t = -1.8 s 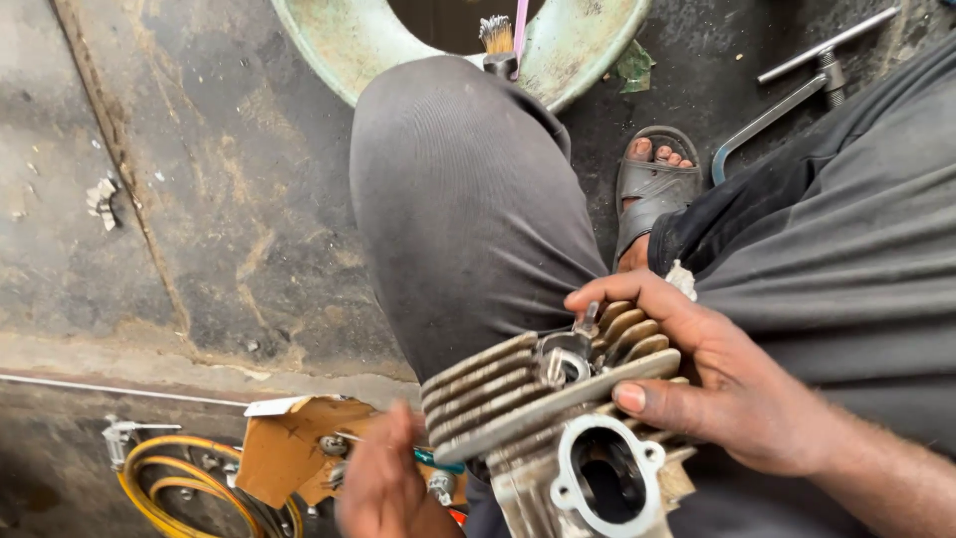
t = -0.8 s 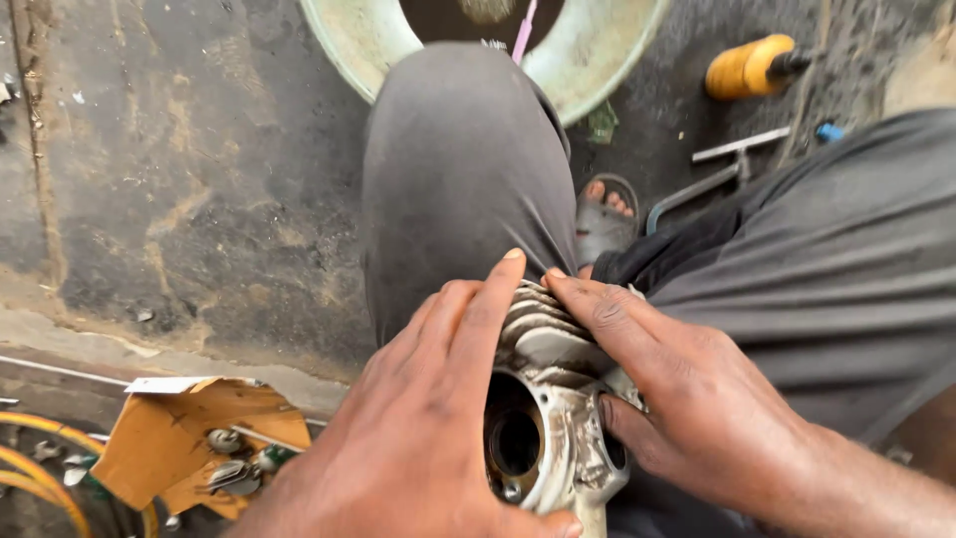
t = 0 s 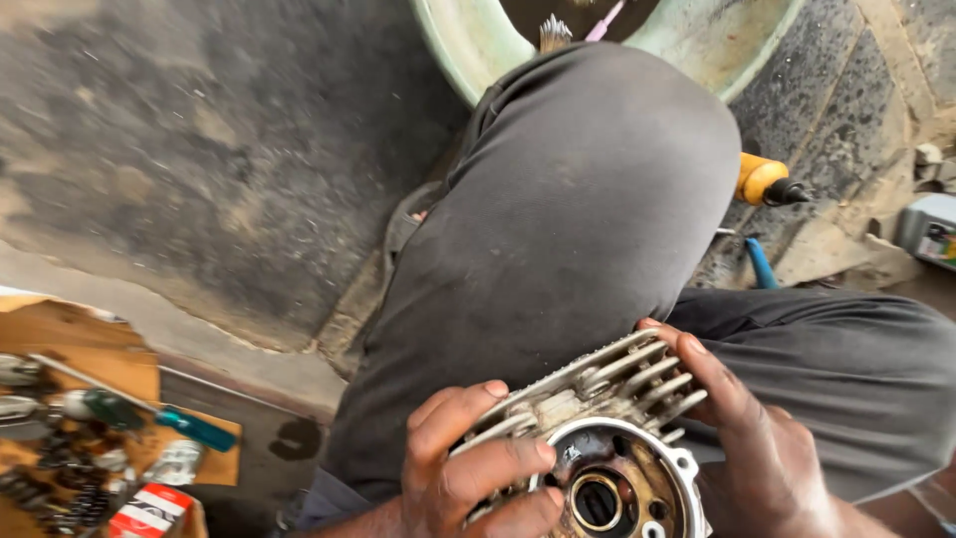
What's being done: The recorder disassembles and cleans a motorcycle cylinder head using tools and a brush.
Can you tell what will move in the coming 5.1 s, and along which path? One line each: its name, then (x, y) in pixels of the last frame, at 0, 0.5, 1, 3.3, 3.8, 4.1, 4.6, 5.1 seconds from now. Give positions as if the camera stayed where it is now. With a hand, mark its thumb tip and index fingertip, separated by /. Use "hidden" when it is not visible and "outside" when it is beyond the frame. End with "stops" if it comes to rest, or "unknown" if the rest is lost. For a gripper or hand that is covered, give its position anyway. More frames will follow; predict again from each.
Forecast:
finned metal cylinder head: (590, 456) (599, 416) (569, 378) outside outside outside outside (575, 524)
dirty white rag: hidden hidden hidden (562, 369) (540, 452) (614, 502) (599, 467) (569, 438)
left hand: (565, 496)/(545, 482) (544, 444)/(536, 439) (498, 436)/(483, 419) outside unknown
right hand: (629, 449)/(675, 338) (664, 408)/(703, 332) (639, 369)/(666, 272) (627, 440)/(621, 415) (513, 498)/(511, 445) outside/(481, 517) outside/(516, 495) outside/(526, 495)

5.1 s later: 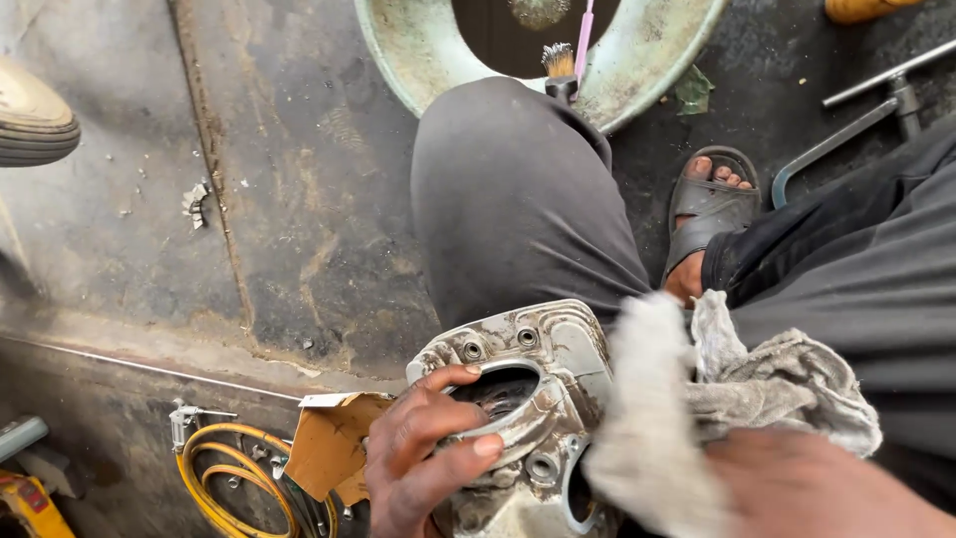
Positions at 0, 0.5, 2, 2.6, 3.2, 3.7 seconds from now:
finned metal cylinder head: (515, 418) (518, 420) (527, 410) (539, 443) (560, 488) (569, 457)
dirty white rag: (717, 396) (713, 387) (749, 403) (710, 399) (773, 425) (856, 427)
left hand: (487, 510)/(486, 431) (512, 509)/(519, 434) (470, 486)/(471, 405) outside/(526, 475) outside (651, 528)/(576, 448)
right hand: (726, 518)/(699, 470) (689, 515)/(687, 488) (790, 513)/(747, 461) (705, 504)/(676, 472) outside/(661, 534) (675, 501)/(663, 445)

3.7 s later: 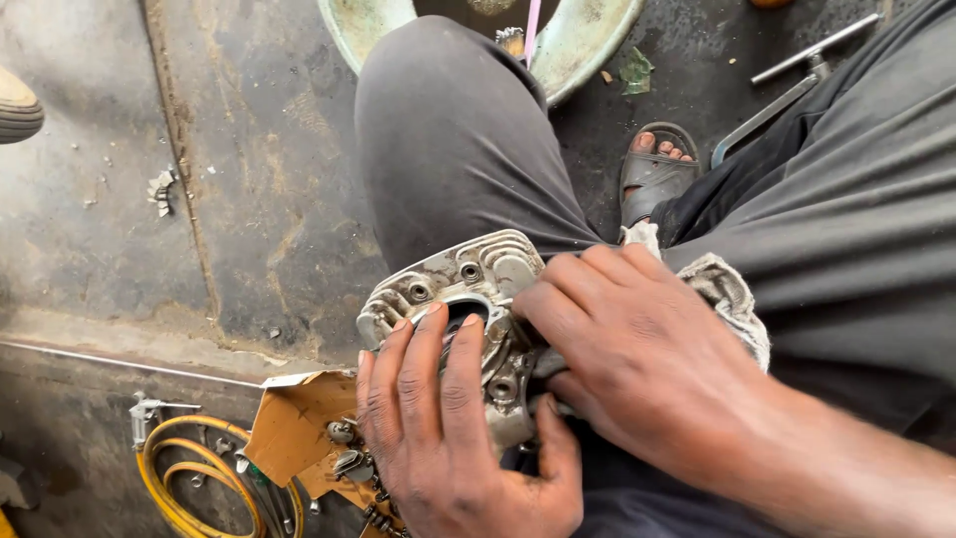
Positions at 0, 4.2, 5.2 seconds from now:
finned metal cylinder head: (460, 329) (420, 347) (458, 349)
dirty white rag: (710, 291) (574, 314) (627, 308)
left hand: (536, 394)/(463, 316) (371, 388)/(404, 369) (370, 391)/(403, 384)
right hand: (569, 383)/(550, 322) outside (679, 396)/(667, 337)

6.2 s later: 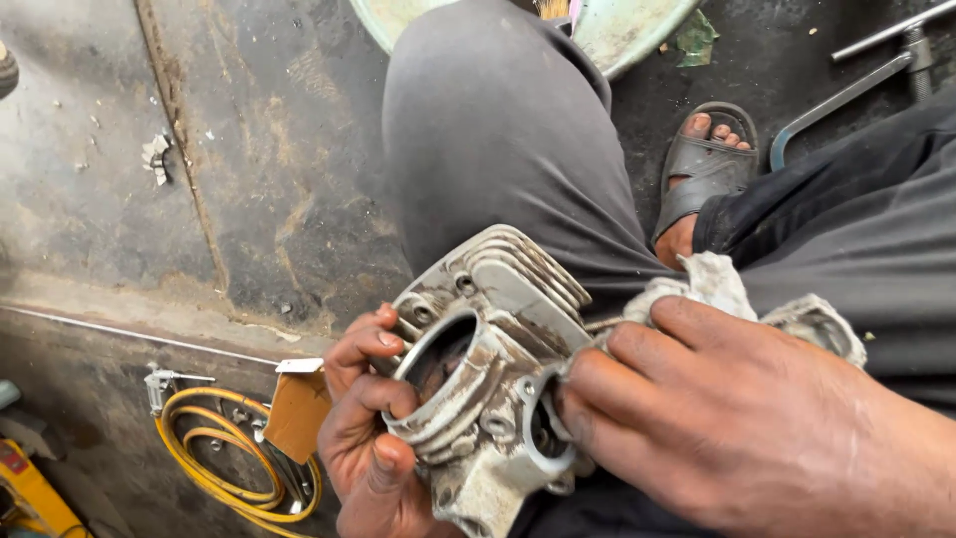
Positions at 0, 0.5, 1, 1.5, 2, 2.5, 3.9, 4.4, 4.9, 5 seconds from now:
finned metal cylinder head: (485, 377) (480, 353) (481, 330) (490, 332) (465, 331) (476, 324) (617, 385) (576, 414) (655, 436) (680, 476)
dirty white rag: (717, 306) (694, 337) (615, 249) stops
left hand: (384, 447)/(420, 429) (331, 399)/(385, 407) (353, 387)/(406, 393) (422, 371)/(415, 394) (319, 367)/(382, 383) (383, 388)/(423, 387) outside/(447, 425) unknown
right hand: (645, 461)/(595, 404) (751, 398)/(768, 382) (644, 433)/(678, 421) (622, 430)/(575, 388) (613, 414)/(569, 351) (643, 416)/(581, 360) (786, 304)/(687, 200) (667, 310)/(565, 266) (691, 370)/(572, 325) (670, 420)/(557, 344)

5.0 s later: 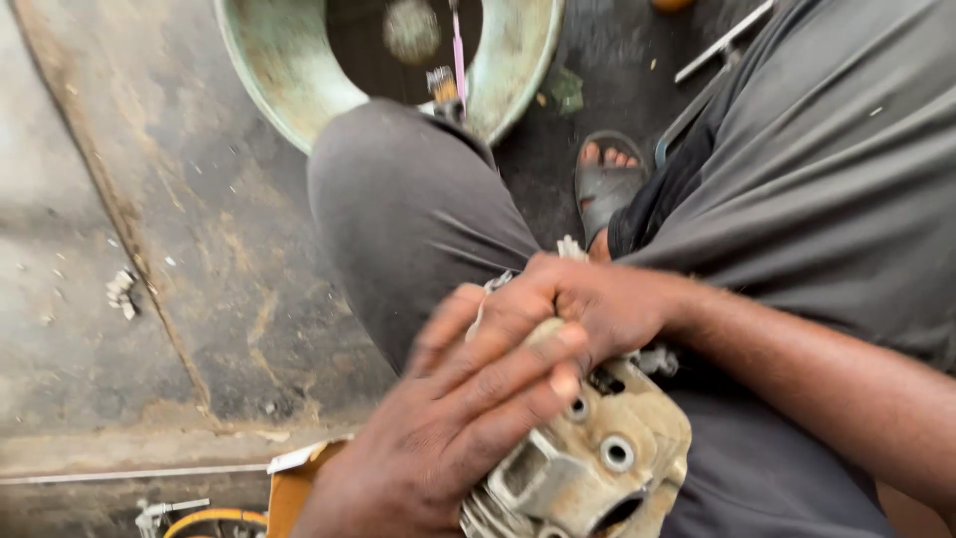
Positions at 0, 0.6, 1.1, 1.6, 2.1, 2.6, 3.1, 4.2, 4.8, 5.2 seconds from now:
finned metal cylinder head: (590, 445) (433, 489) (447, 408) (477, 412) (458, 417) (443, 416) (459, 420) (463, 398) stops
thin metal rod tool: hidden hidden hidden hidden hidden (702, 383) (724, 395) (738, 365) stops
left hand: (515, 462)/(520, 392) outside (383, 491)/(376, 478) (450, 509)/(444, 488) (451, 519)/(446, 497) (419, 488)/(414, 458) (403, 469)/(401, 425) (419, 461)/(418, 413) (433, 456)/(430, 412) (522, 474)/(424, 413)
right hand: (559, 399)/(482, 366) (482, 354)/(473, 332) (517, 356)/(501, 312) (533, 356)/(514, 311) (530, 388)/(509, 304) (752, 417)/(778, 402) (746, 418)/(753, 388) (585, 503)/(532, 409) (570, 503)/(525, 402) (650, 465)/(642, 401)

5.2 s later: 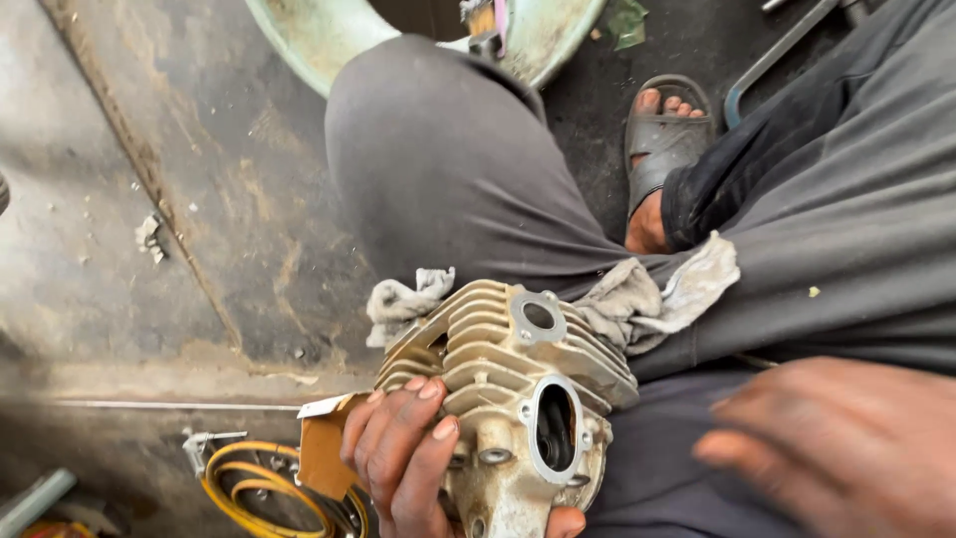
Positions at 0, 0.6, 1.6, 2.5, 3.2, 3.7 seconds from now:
finned metal cylinder head: (505, 403) (500, 416) (500, 378) (494, 369) (472, 361) (497, 350)
left hand: (564, 495)/(454, 418) outside/(465, 454) (446, 427)/(353, 333) (457, 390)/(392, 327) (439, 381)/(389, 315) (487, 402)/(421, 338)
right hand: (706, 481)/(702, 409) (593, 370)/(511, 268) (580, 331)/(531, 231) (582, 342)/(503, 219) (519, 324)/(456, 218) (569, 343)/(496, 246)

